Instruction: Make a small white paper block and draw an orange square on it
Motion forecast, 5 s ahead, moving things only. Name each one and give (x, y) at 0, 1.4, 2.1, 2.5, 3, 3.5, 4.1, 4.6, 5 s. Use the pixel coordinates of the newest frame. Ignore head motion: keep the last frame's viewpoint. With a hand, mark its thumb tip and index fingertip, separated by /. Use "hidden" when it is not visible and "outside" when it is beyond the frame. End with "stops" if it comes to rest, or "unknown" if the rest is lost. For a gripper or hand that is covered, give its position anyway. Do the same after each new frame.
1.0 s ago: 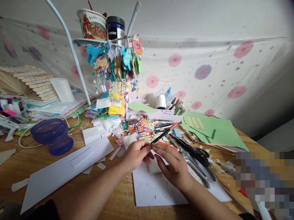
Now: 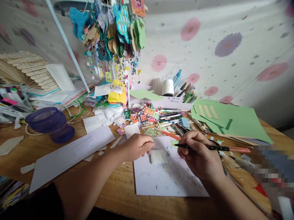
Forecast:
black-barrelled orange marker: (211, 148) (185, 154) (184, 152) (184, 152) (189, 149) (188, 151) (183, 149) (188, 141) (184, 145)
small yellow marker cap: hidden hidden hidden hidden hidden (156, 154) (153, 152) (152, 151) (152, 149)
orange marker cap: (240, 150) (200, 151) (199, 146) (199, 149) (207, 144) (208, 150) (198, 143) (201, 137) (201, 138)
left hand: (152, 143)/(152, 150) (156, 166)/(152, 156) (156, 164)/(152, 154) (156, 164)/(152, 155) (160, 162)/(161, 153) (163, 163)/(164, 155) (165, 158)/(162, 164) (150, 144)/(149, 152) (166, 158)/(160, 156)
right hand: (188, 137)/(191, 143) (162, 149)/(169, 156) (162, 149)/(170, 156) (163, 148)/(171, 155) (171, 142)/(177, 151) (167, 147)/(174, 153) (169, 145)/(177, 153) (171, 140)/(178, 145) (166, 143)/(173, 151)

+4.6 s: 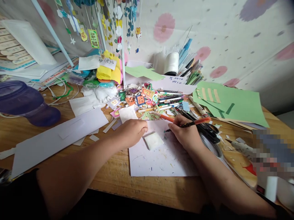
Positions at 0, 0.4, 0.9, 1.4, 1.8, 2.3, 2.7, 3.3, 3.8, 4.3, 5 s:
black-barrelled orange marker: (187, 125) (185, 129) (188, 129) (189, 131) (193, 129) (189, 128) (167, 135) (201, 133) (182, 133) (178, 137) (178, 137)
orange marker cap: (203, 120) (207, 121) (212, 122) (214, 130) (219, 127) (207, 122) (175, 113) hidden hidden hidden hidden
left hand: (146, 128)/(145, 136) (163, 143)/(157, 141) (158, 136)/(156, 140) (155, 133)/(152, 139) (162, 132)/(162, 139) (169, 140)/(161, 144) (162, 136)/(156, 143) (154, 123)/(144, 136) (151, 138)/(148, 138) (150, 147)/(148, 138) (150, 148)/(147, 138)
right hand: (169, 123)/(176, 129) (164, 127)/(172, 135) (173, 122)/(177, 132) (171, 128)/(176, 134) (181, 126)/(184, 132) (167, 132)/(164, 128) (163, 129)/(164, 124) (187, 127)/(183, 130) (159, 131)/(167, 135) (154, 136)/(164, 141) (154, 136)/(164, 140)

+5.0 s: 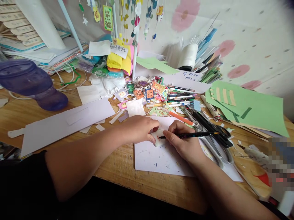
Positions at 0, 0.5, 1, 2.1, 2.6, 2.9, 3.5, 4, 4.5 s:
black-barrelled orange marker: (189, 135) (197, 130) (192, 133) (188, 130) (192, 129) (194, 130) (193, 130) (190, 129) (190, 133)
left hand: (155, 143)/(153, 133) (159, 151)/(152, 132) (160, 148)/(153, 132) (159, 147)/(153, 132) (158, 147)/(152, 132) (159, 147)/(152, 133) (159, 147)/(152, 133) (154, 141)/(151, 130) (151, 140)/(149, 130)
right hand: (162, 132)/(172, 137) (176, 123)/(177, 128) (172, 128)/(180, 135) (168, 125)/(176, 132) (172, 124)/(179, 131) (173, 125)/(182, 133) (172, 125)/(180, 133) (179, 120)/(181, 130) (170, 129)/(176, 135)

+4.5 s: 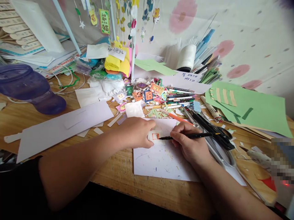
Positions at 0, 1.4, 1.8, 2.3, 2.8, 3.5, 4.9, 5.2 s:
black-barrelled orange marker: (190, 136) (187, 136) (186, 136) (183, 136) (184, 138) (184, 139) (188, 133) (189, 133)

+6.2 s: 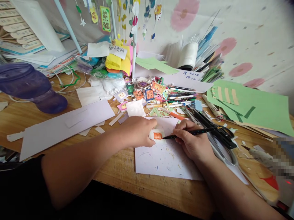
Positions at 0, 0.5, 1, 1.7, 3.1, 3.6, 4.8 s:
black-barrelled orange marker: (192, 133) (191, 133) (191, 132) (191, 131) (191, 132) (188, 132) (184, 134)
right hand: (172, 129)/(179, 135) (171, 128)/(178, 135) (171, 128)/(178, 134) (172, 126)/(178, 132) (172, 127)/(180, 134) (169, 126)/(174, 133) (164, 129)/(171, 135)

